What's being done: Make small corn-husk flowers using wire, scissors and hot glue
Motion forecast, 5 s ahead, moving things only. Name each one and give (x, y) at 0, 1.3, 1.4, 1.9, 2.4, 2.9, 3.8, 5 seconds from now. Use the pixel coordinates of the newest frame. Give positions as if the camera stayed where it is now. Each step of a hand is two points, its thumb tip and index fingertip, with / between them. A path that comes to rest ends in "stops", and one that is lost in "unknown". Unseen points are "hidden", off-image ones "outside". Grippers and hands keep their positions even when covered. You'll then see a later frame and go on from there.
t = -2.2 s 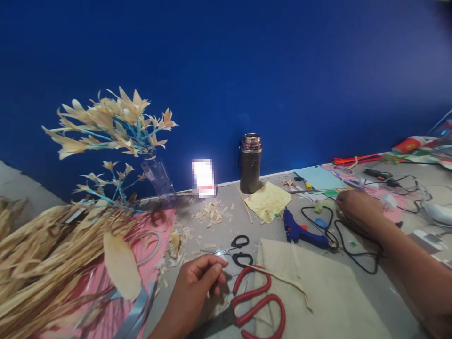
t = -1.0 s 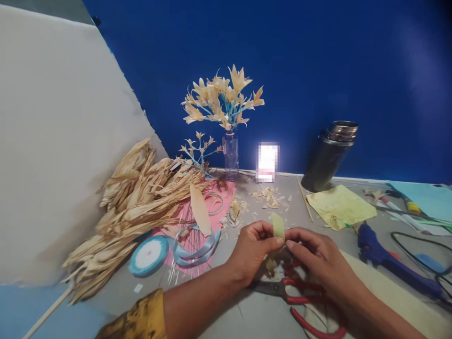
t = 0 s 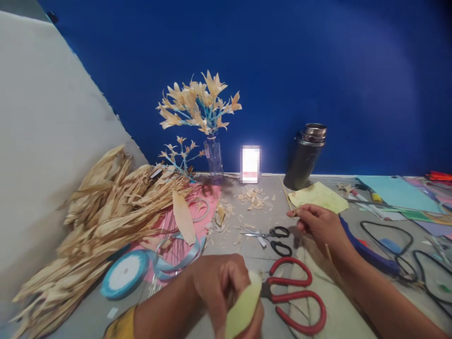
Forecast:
pale green strip: (244, 305) (266, 250) (264, 248) (265, 249) (258, 272) (255, 269) (247, 257) hidden
large red-handled scissors: (275, 290) (275, 290) (275, 290) (275, 290) (275, 290) (275, 290) (273, 250) hidden
left hand: (230, 325)/(241, 327) (273, 248)/(277, 262) (273, 251)/(275, 262) (278, 253)/(274, 269) (266, 239)/(263, 254) (257, 232)/(258, 247) (238, 212)/(241, 221) (263, 234)/(260, 247)
right hand: (291, 212)/(293, 218) (265, 248)/(270, 250) (264, 251)/(268, 253) (275, 242)/(277, 245) (306, 263)/(310, 270) (290, 275)/(291, 280) (282, 253)/(271, 274) unknown

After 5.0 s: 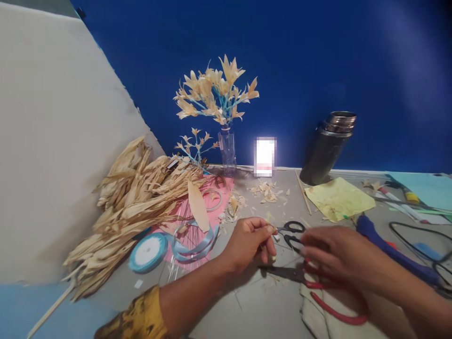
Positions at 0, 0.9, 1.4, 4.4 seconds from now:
left hand: (277, 226)/(273, 238) (275, 223)/(280, 229) (297, 254)/(293, 264) (265, 215)/(264, 230)

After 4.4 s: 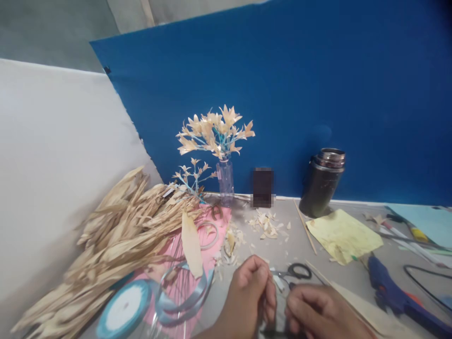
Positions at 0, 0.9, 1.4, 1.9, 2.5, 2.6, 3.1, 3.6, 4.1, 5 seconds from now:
left hand: (268, 259)/(267, 277) outside (289, 290)/(275, 333) (280, 276)/(266, 314) (280, 281)/(278, 308) (281, 281)/(278, 306) (286, 294)/(284, 315) (284, 285)/(281, 303) (278, 278)/(272, 309) (265, 271)/(273, 276)

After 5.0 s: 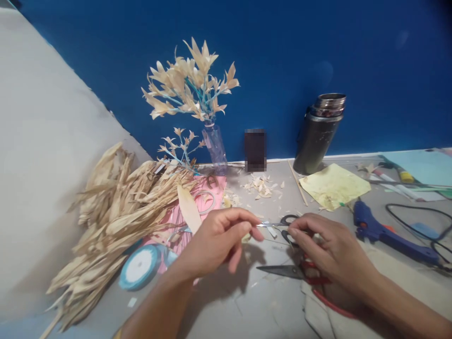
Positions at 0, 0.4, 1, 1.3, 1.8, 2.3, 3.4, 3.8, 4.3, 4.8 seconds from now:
thin wire stem: (260, 225) (268, 228) (281, 232) (286, 238) (270, 229) (273, 229) (277, 234) stops
left hand: (254, 225)/(263, 228) (218, 220)/(230, 205) (281, 238)/(282, 244) (300, 244)/(285, 245) (267, 224)/(274, 215) (265, 227)/(269, 237) (277, 238)/(277, 245) (276, 234)/(275, 242) (277, 235)/(282, 238) (281, 233)/(276, 236)
right hand: (292, 229)/(292, 240) (291, 228)/(290, 236) (286, 233)/(284, 236) (285, 233)/(287, 238) (280, 233)/(286, 243) (278, 239)/(285, 243) (284, 237)/(279, 243) (288, 236)/(276, 242) (286, 236)/(280, 243) (287, 236)/(279, 244)

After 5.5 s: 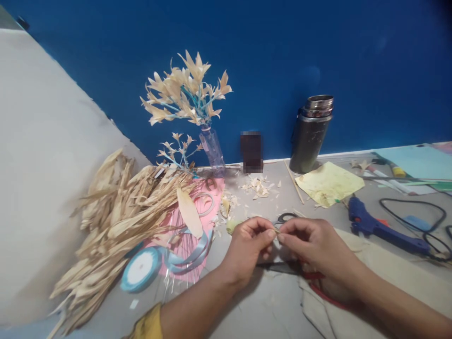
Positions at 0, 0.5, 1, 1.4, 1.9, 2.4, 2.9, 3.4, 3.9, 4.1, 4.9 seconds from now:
thin wire stem: (275, 232) (275, 232) (274, 232) (272, 231) (275, 233) (274, 231) (270, 223) (267, 224) (277, 233) stops
left hand: (281, 231)/(273, 234) (279, 231)/(270, 234) (272, 229)/(273, 237) (274, 223)/(269, 232) (275, 231)/(278, 240) (270, 224)/(269, 234) (262, 219)/(262, 229) (259, 221)/(264, 219) (280, 235)/(276, 236) (284, 237)/(273, 235) (281, 229)/(275, 239)
right hand: (278, 236)/(280, 245) (279, 237)/(281, 246) (279, 236)/(276, 244) (274, 237)/(276, 235) (271, 235)/(278, 245) (272, 233)/(281, 247) (277, 226)/(286, 243) (286, 225)/(283, 238) (281, 231)/(280, 243) (279, 235)/(282, 251) (282, 232)/(274, 232)

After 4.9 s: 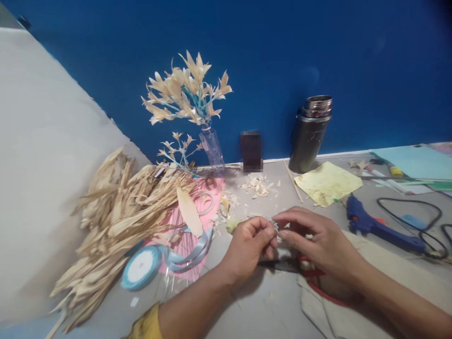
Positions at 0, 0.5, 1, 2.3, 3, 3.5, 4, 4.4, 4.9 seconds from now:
thin wire stem: (275, 232) (278, 234) (279, 237) (275, 241) (275, 228) (199, 207) (237, 209) (253, 222) (252, 218)
left hand: (281, 227)/(274, 237) (286, 236)/(281, 247) (290, 242)/(279, 248) (276, 242)/(272, 249) (280, 228)/(275, 236) (218, 206)/(212, 213) (240, 201)/(238, 213) (258, 214)/(256, 224) (251, 213)/(253, 226)
right hand: (281, 230)/(274, 230) (278, 228)/(283, 239) (278, 233)/(282, 241) (278, 235)/(274, 236) (281, 221)/(284, 233) (290, 210)/(293, 229) (289, 223)/(296, 233) (284, 197)/(289, 209) (254, 177)/(260, 183)

